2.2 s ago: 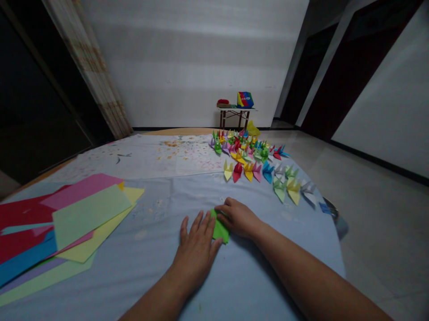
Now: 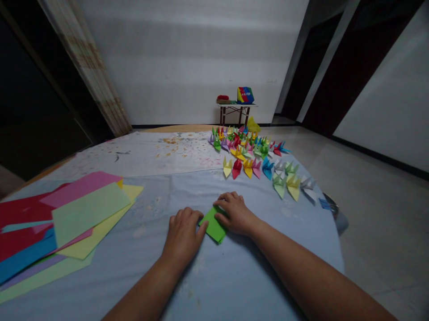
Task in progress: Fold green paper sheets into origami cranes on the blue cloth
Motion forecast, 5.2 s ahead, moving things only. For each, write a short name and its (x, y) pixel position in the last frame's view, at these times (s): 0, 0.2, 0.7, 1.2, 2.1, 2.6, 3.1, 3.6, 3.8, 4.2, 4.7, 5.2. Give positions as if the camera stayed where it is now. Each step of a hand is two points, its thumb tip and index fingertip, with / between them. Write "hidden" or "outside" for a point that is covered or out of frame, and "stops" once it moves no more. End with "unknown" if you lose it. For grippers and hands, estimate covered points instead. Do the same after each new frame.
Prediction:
bright green folded origami paper: (214, 225) (217, 227) (209, 211) (208, 215) (208, 214) (208, 212) (207, 219) (209, 220) (208, 224) (207, 224) (210, 226) (211, 221)
left hand: (204, 223)/(204, 221) (208, 222)/(207, 220) (207, 212)/(206, 211) (209, 213)/(208, 207) (210, 214)/(209, 207) (202, 209)/(208, 210) (205, 214)/(202, 220) (202, 221)/(204, 215) (201, 222)/(204, 213) (200, 228)/(201, 219) (205, 227)/(206, 219) (212, 234)/(208, 225)
right hand: (217, 217)/(214, 207) (216, 216)/(214, 207) (219, 205)/(216, 198) (217, 205)/(214, 201) (218, 206)/(216, 202) (219, 205)/(218, 200) (218, 213)/(216, 209) (218, 216)/(212, 208) (214, 221)/(202, 208) (214, 222)/(203, 208) (212, 223)/(203, 207) (233, 222)/(220, 210)

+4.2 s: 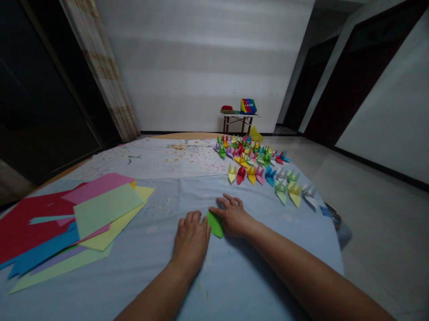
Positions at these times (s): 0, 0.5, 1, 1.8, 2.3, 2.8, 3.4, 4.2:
left hand: (208, 227)/(209, 219) (213, 225)/(214, 219) (219, 233)/(215, 224) (214, 226)/(217, 218) (216, 226)/(219, 215) (219, 226)/(220, 215) (220, 229)/(221, 215) (228, 252)/(214, 226)
right hand: (221, 223)/(210, 209) (219, 223)/(210, 208) (238, 223)/(226, 211) (226, 216)/(221, 210) (227, 215)/(221, 214) (228, 216)/(222, 216) (237, 223)/(232, 225) (231, 221)/(228, 221)

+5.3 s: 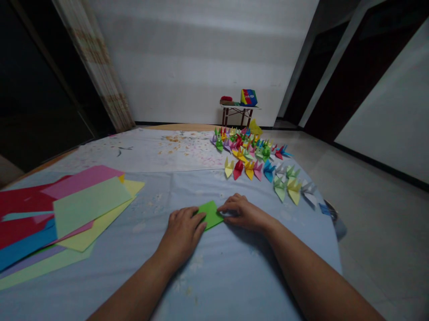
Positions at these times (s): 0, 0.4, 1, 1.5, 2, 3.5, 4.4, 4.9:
bright green folded origami paper: (209, 215) (212, 219) (214, 222) stops
left hand: (204, 225)/(207, 216) (205, 227)/(210, 219) (208, 232)/(213, 223) (207, 229)/(212, 222) (208, 231)/(212, 222) (218, 242)/(227, 238) (212, 245)/(226, 241) (215, 246)/(224, 245)
right hand: (225, 221)/(217, 212) (229, 221)/(220, 218) (232, 224)/(223, 219) (232, 221)/(223, 216) (225, 223)/(220, 218) (217, 220)/(220, 215) stops

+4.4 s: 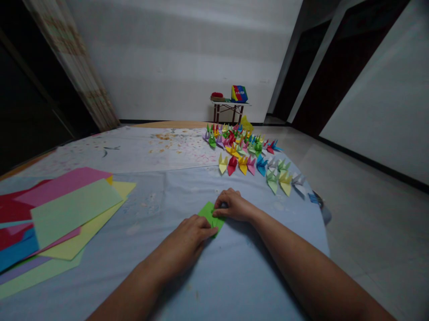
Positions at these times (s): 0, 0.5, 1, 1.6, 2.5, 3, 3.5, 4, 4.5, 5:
left hand: (210, 240)/(223, 235) (212, 241)/(221, 240) (214, 239)/(221, 240) (209, 243)/(222, 240) (210, 247)/(224, 238) (208, 252)/(223, 240) (202, 221)/(206, 213) (202, 221)/(207, 211) (197, 235)/(206, 220) (203, 218)/(205, 221)
right hand: (213, 215)/(216, 210) (214, 215)/(216, 210) (215, 213)/(217, 211) (215, 213)/(217, 209) (217, 215)/(220, 205) (216, 215)/(219, 205) (218, 211)/(219, 206) (214, 218)/(216, 212) (209, 211)/(209, 208) (209, 230)/(209, 225)

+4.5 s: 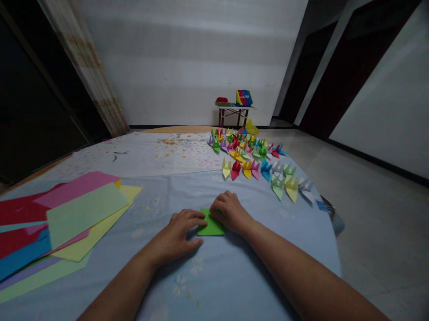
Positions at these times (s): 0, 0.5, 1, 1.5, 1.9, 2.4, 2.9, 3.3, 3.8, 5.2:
bright green folded origami paper: (210, 224) (209, 221) (211, 221) (211, 223) (211, 224) (210, 224) (213, 221) (216, 219) stops
left hand: (199, 241)/(209, 226) (206, 224)/(208, 226) (207, 225)/(208, 228) (206, 223)/(205, 220) (206, 220)/(206, 213) (204, 223)/(202, 221) (206, 224)/(206, 219) (208, 221)/(211, 212) (212, 235)/(218, 221) (216, 243)/(219, 223)
right hand: (212, 216)/(212, 213) (211, 236)/(211, 231) (217, 231)/(217, 231) (217, 228)/(215, 224) (217, 227)/(215, 226) (216, 228)/(217, 227) (217, 227)/(211, 211) (216, 223)/(214, 206) (222, 214)/(218, 207) (220, 216)/(217, 211)

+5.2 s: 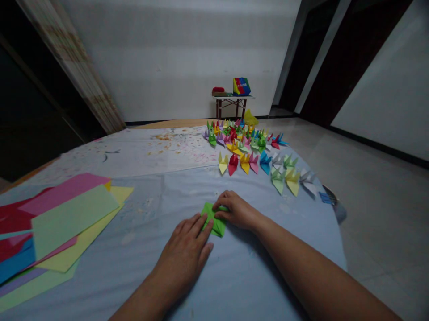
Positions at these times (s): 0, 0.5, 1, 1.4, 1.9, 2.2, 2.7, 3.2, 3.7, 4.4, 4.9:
right hand: (216, 216)/(213, 210) (216, 216)/(213, 210) (217, 216)/(213, 211) (216, 216)/(212, 210) (216, 219)/(212, 210) (216, 221)/(215, 217) (216, 242)/(214, 221) (215, 242)/(213, 220) (215, 242)/(213, 220) (217, 215)/(215, 212) (216, 212)/(215, 210)

